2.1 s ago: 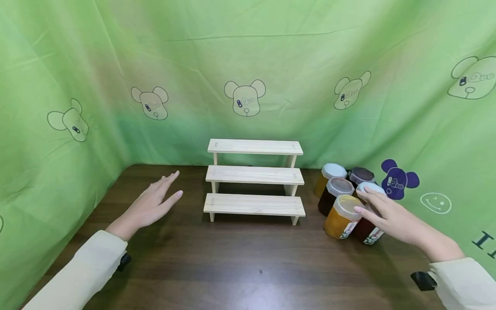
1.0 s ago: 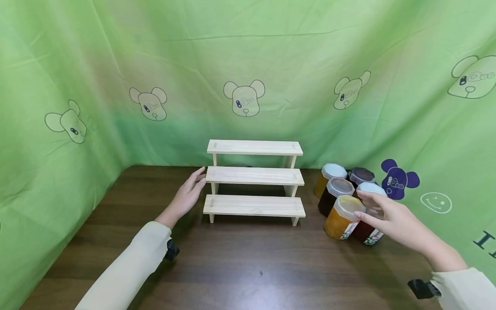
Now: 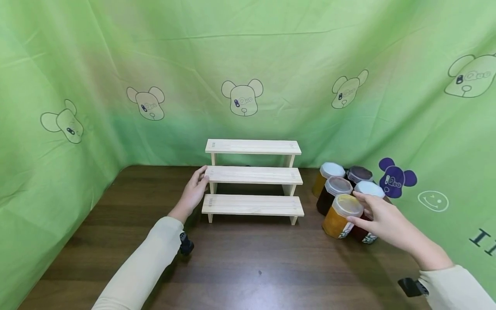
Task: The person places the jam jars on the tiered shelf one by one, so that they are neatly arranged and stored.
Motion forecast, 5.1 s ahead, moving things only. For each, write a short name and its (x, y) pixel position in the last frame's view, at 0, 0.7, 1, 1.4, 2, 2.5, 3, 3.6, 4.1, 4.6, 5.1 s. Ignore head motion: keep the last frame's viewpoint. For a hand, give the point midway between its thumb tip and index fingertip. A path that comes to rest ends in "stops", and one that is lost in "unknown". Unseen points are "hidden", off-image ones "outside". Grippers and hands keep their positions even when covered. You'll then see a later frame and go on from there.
orange jam jar: (341, 217) (339, 218) (338, 218) (336, 219) (335, 219) (334, 218) (336, 205) (322, 183) (295, 163) (270, 143) (256, 126)
right hand: (363, 205) (359, 207) (357, 210) (351, 212) (344, 222) (343, 220) (344, 206) (330, 186) (303, 166) (279, 145) (265, 129)

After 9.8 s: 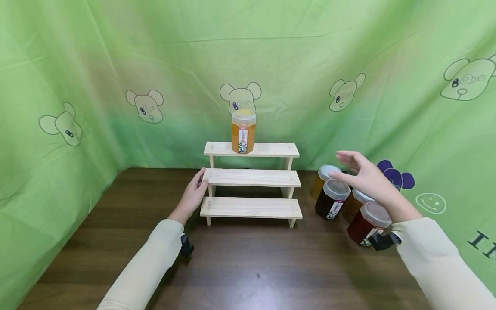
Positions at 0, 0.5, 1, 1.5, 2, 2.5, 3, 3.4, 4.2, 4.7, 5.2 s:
red jam jar: (370, 225) (370, 225) (370, 225) (369, 224) (369, 224) (369, 224) (372, 221) (377, 209) (364, 192) (341, 176) (316, 157)
right hand: (347, 162) (379, 186) (390, 202) (379, 219) (378, 225) (379, 226) (383, 219) (391, 210) (378, 191) (354, 175) (327, 156)

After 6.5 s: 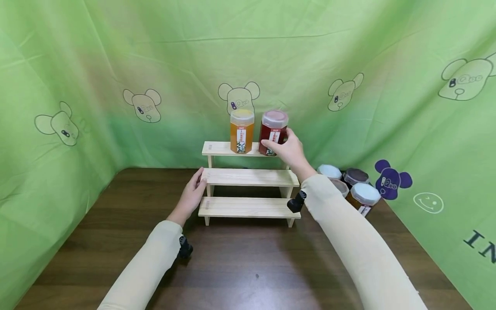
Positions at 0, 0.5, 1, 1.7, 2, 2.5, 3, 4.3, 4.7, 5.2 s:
right hand: (284, 135) (281, 134) (280, 134) (280, 135) (280, 134) (282, 136) (289, 139) (343, 166) (348, 177) (349, 183)

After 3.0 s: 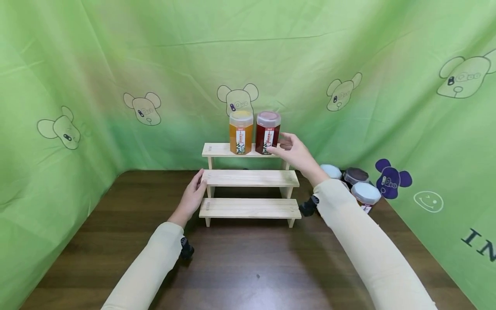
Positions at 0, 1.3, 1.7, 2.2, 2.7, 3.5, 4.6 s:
right hand: (289, 140) (343, 165) (348, 176) (349, 182) (348, 184) (344, 199) (338, 201)

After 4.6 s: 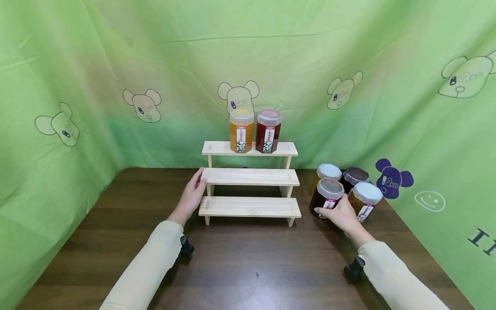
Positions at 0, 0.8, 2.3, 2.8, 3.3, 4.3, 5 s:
dark purple jam jar: (326, 198) (328, 190) (287, 167) (260, 163) (244, 162) (238, 161) (239, 160)
right hand: (338, 200) (341, 190) (298, 169) (271, 165) (255, 163) stops

